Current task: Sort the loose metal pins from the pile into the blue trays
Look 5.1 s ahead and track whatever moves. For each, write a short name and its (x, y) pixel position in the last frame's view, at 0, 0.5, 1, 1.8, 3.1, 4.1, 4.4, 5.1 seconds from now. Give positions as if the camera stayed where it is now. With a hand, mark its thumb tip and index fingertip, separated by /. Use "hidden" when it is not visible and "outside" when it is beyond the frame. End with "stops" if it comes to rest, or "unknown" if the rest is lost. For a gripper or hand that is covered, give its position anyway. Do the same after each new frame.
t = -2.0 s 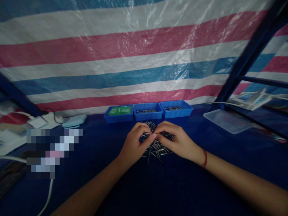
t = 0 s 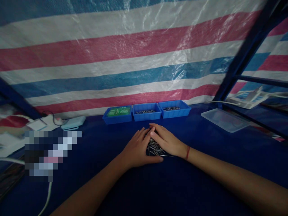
metal pin: hidden hidden (151, 130) (150, 134) (174, 102) hidden hidden hidden
metal pin: hidden hidden hidden hidden hidden (139, 130) (149, 130) (150, 131)
left hand: (160, 164)/(154, 131) (154, 142)/(152, 127) (148, 134)/(151, 127) (153, 137)/(156, 136) (147, 133)/(141, 120) (136, 129)/(137, 132) (146, 131)/(149, 133) (151, 134)/(153, 133)
right hand: (151, 136)/(148, 126) (155, 132)/(152, 127) (153, 133)/(150, 133) (152, 136)/(152, 134) (174, 105)/(172, 106) (158, 128)/(154, 127) (155, 132)/(151, 129) (155, 132)/(153, 133)

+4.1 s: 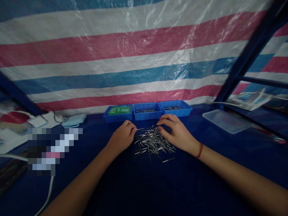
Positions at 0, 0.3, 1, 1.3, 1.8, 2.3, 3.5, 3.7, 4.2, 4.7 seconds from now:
metal pin: (140, 129) (150, 129) (152, 130) (151, 128) (153, 131) hidden hidden hidden hidden hidden
metal pin: hidden hidden hidden hidden hidden hidden hidden (142, 136) (143, 135) (151, 133)
left hand: (137, 128)/(138, 131) (148, 130)/(150, 133) (152, 133)/(154, 132) (151, 131)/(152, 129) (151, 131)/(150, 131) (146, 126)/(148, 129) (144, 136)/(142, 136) (143, 139)/(139, 138) (143, 136)/(143, 138) (152, 133)/(154, 134)
right hand: (160, 128)/(156, 126) (157, 131)/(153, 128) (157, 131)/(155, 131) (158, 131)/(155, 129) (155, 134)/(151, 134) (178, 106)/(179, 105) (159, 129)/(156, 130) (159, 130)/(156, 131) (158, 132)/(155, 133) (151, 140)/(146, 143)

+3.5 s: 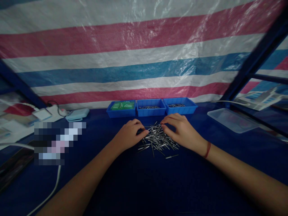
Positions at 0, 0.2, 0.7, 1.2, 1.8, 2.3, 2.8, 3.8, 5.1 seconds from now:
metal pin: hidden (145, 132) (147, 131) (156, 129) (157, 128) (158, 125) (164, 125) hidden hidden
metal pin: hidden hidden hidden hidden hidden hidden hidden (141, 131) (158, 125)
left hand: (147, 132)/(145, 132) (146, 135)/(143, 134) (146, 132)/(146, 133) (157, 129)/(159, 130) (158, 129)/(160, 131) (153, 125)/(155, 124) (155, 128)/(158, 128) (138, 131)/(140, 130) (156, 128)/(155, 123)
right hand: (163, 126)/(160, 127) (164, 126)/(160, 127) (162, 129)/(159, 129) (156, 136)/(151, 139) (157, 136)/(152, 139) (160, 128)/(158, 130) (165, 128)/(165, 129) (175, 113)/(171, 109) (161, 129)/(158, 132)

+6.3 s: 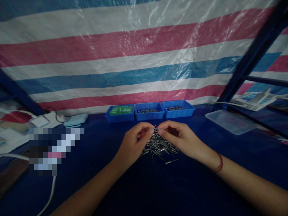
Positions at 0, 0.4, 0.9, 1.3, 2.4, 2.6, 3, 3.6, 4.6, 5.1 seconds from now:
metal pin: (157, 129) (157, 129) (179, 103) hidden hidden hidden hidden hidden hidden hidden
metal pin: hidden hidden hidden (145, 131) (152, 134) (153, 133) (154, 134) (155, 131) (179, 102) hidden
left hand: (152, 131)/(154, 130) (153, 133)/(155, 134) (152, 135)/(154, 130) (137, 132)/(141, 132) (148, 134)/(150, 135) (152, 136)/(153, 133) (152, 133)/(153, 135) (149, 132)/(152, 131) (150, 134)/(152, 131) (142, 131)/(145, 129)
right hand: (159, 132)/(156, 133) (160, 131)/(159, 130) (180, 105)/(180, 105) (174, 115)/(171, 114) (155, 138)/(153, 142) (155, 136)/(154, 143) (155, 137)/(154, 144) (156, 133)/(155, 135) (179, 104)/(180, 108) (171, 117)/(170, 121)

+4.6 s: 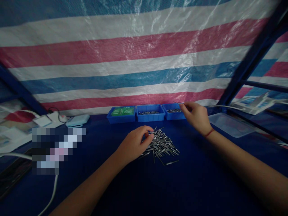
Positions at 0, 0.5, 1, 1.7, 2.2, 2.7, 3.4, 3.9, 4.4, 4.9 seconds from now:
metal pin: hidden (147, 132) (149, 132) (156, 133) (156, 133) (155, 133) (157, 132) (180, 105) hidden hidden
left hand: (152, 135)/(154, 132) (143, 132)/(146, 130) (145, 131)/(146, 133) (154, 133)/(155, 131) (153, 132)/(155, 133) (153, 132)/(155, 132) (153, 133)/(155, 134) (151, 131)/(152, 127) (144, 133)/(148, 132) (147, 137)/(148, 138)
right hand: (180, 106)/(180, 110) (172, 119)/(171, 122) (160, 134)/(158, 134) (157, 135)/(155, 139) (156, 136)/(154, 140) (157, 136)/(156, 138) (160, 134)/(160, 135) (180, 109)/(180, 110) (170, 124)/(170, 125) (166, 130)/(165, 134)

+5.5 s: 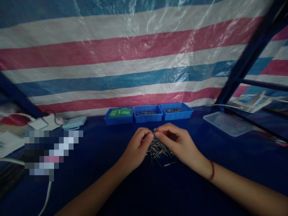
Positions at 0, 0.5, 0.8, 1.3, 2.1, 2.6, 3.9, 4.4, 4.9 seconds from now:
left hand: (152, 134)/(154, 138) (155, 136)/(157, 137) (155, 136)/(155, 136) (152, 136)/(152, 134) (157, 149)/(160, 138) (147, 159)/(145, 151) (154, 138)/(158, 137) (155, 138)/(156, 138) (152, 136)/(152, 135)
right hand: (157, 135)/(156, 134) (157, 135)/(156, 135) (157, 135)/(156, 134) (157, 136)/(156, 137) (181, 106)/(181, 105) (164, 126)/(161, 121) (157, 134)/(155, 135) stops

